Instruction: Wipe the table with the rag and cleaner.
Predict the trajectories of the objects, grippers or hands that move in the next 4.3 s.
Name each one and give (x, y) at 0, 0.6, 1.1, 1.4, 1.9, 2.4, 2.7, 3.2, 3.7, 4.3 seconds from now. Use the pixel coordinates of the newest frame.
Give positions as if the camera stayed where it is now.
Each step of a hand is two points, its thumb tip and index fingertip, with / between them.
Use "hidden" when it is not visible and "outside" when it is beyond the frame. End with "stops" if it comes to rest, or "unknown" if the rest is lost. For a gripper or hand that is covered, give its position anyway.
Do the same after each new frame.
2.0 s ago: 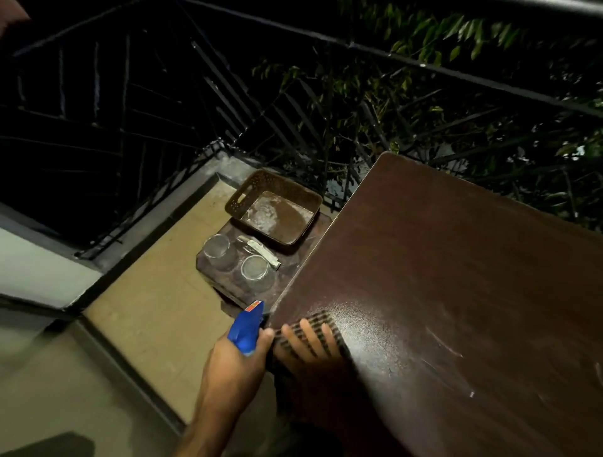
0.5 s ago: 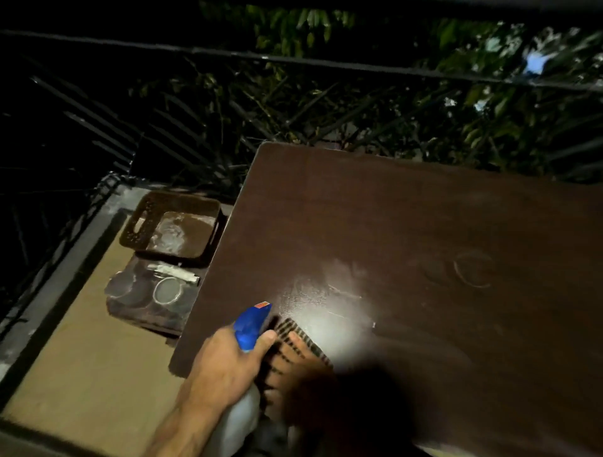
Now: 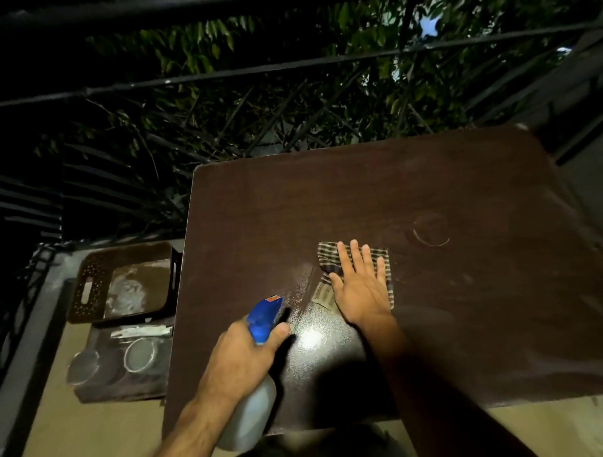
white spray bottle with blue nozzle: (257, 345) (248, 338) (272, 343) (286, 346) (315, 369) (397, 392) (386, 365) (390, 355) (417, 313) (373, 307)
checkered rag: (352, 275) (382, 333) (308, 384) (407, 362) (335, 398) (442, 380) (451, 378) (518, 373) (449, 374) (437, 322)
left hand: (286, 321)/(262, 346) (280, 326)/(249, 347) (307, 335)/(277, 349) (321, 344)/(288, 351) (352, 381)/(316, 385) (437, 415)/(396, 400) (426, 386)/(384, 380) (430, 374)/(400, 365) (455, 323)/(412, 330) (406, 297)/(373, 319)
right hand: (335, 270)/(343, 241) (360, 331)/(368, 301) (265, 387)/(278, 347) (389, 350)/(405, 321) (301, 364)/(320, 344) (423, 355)/(455, 344) (423, 356)/(462, 346) (509, 350)/(544, 342) (427, 361)/(449, 332) (406, 327)/(416, 295)

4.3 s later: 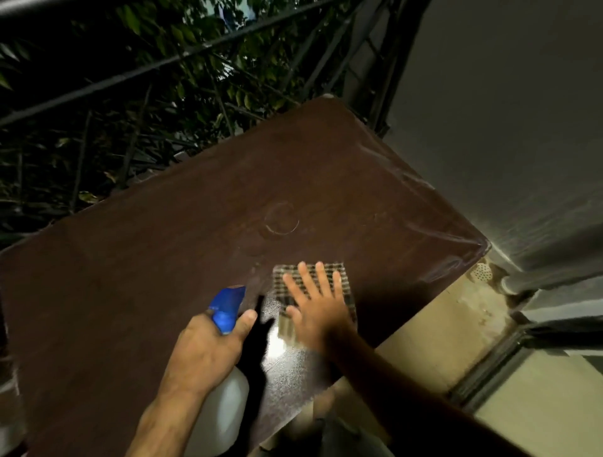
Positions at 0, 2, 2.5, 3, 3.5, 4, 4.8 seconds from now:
white spray bottle with blue nozzle: (223, 333) (213, 348) (284, 324) (352, 301) (355, 295) (370, 283) (422, 242)
checkered rag: (311, 300) (342, 283) (363, 281) (384, 278) (383, 316) (430, 265) (446, 251)
left hand: (250, 307)/(230, 343) (244, 314)/(214, 291) unknown
right hand: (286, 319)/(287, 284) (318, 298)/(313, 272) unknown

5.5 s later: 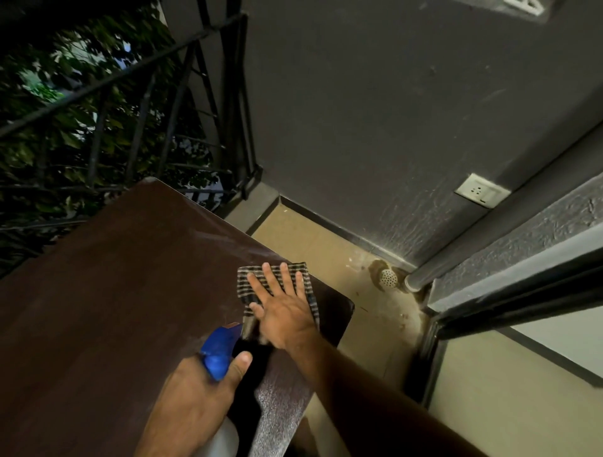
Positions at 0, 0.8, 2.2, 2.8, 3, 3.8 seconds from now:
white spray bottle with blue nozzle: (216, 375) (196, 381) (179, 318) (170, 304) (157, 300) (146, 258)
checkered rag: (275, 300) (276, 286) (225, 249) (264, 288) (222, 249) (233, 257)
left hand: (248, 347)/(220, 386) (222, 344)/(202, 384) (196, 286)/(186, 324) (184, 272)/(175, 306) (171, 268)/(166, 299) (156, 230)/(151, 254)
right hand: (254, 301)/(252, 271) (255, 286)/(255, 257) (205, 257)/(194, 231) (252, 308)/(240, 279) (202, 256)/(192, 234) (217, 276)/(206, 248)

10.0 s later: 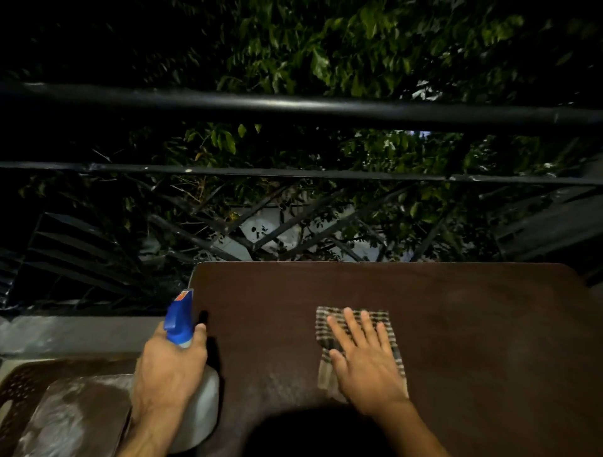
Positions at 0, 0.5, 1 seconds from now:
white spray bottle with blue nozzle: (183, 358) (215, 384) (251, 412)
checkered rag: (358, 351) (393, 360) (431, 371)

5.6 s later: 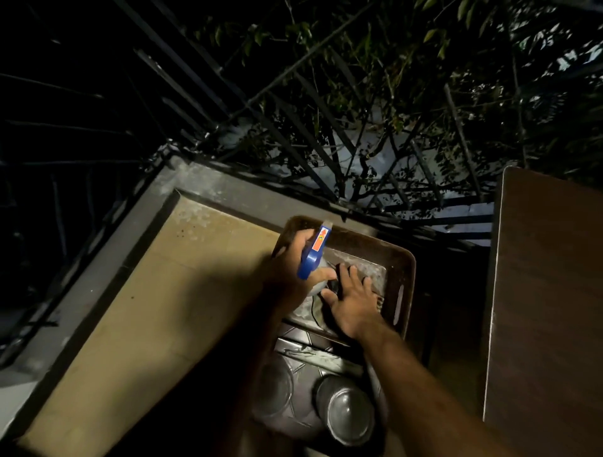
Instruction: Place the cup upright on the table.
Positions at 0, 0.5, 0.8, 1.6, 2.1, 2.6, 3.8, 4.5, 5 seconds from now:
clear glass cup: (269, 384) (269, 384) (269, 384) (268, 383) (281, 425) (513, 389) outside outside outside
clear glass cup: (346, 410) (346, 410) (346, 410) (348, 415) outside outside outside outside outside
left hand: (338, 267)/(320, 229) (303, 346)/(275, 293) (302, 406)/(272, 354) (303, 417)/(269, 377) outside outside outside outside outside
right hand: (323, 288)/(342, 264) (338, 323)/(344, 304) (348, 388)/(373, 358) (323, 441)/(360, 389) outside/(492, 434) outside outside outside outside

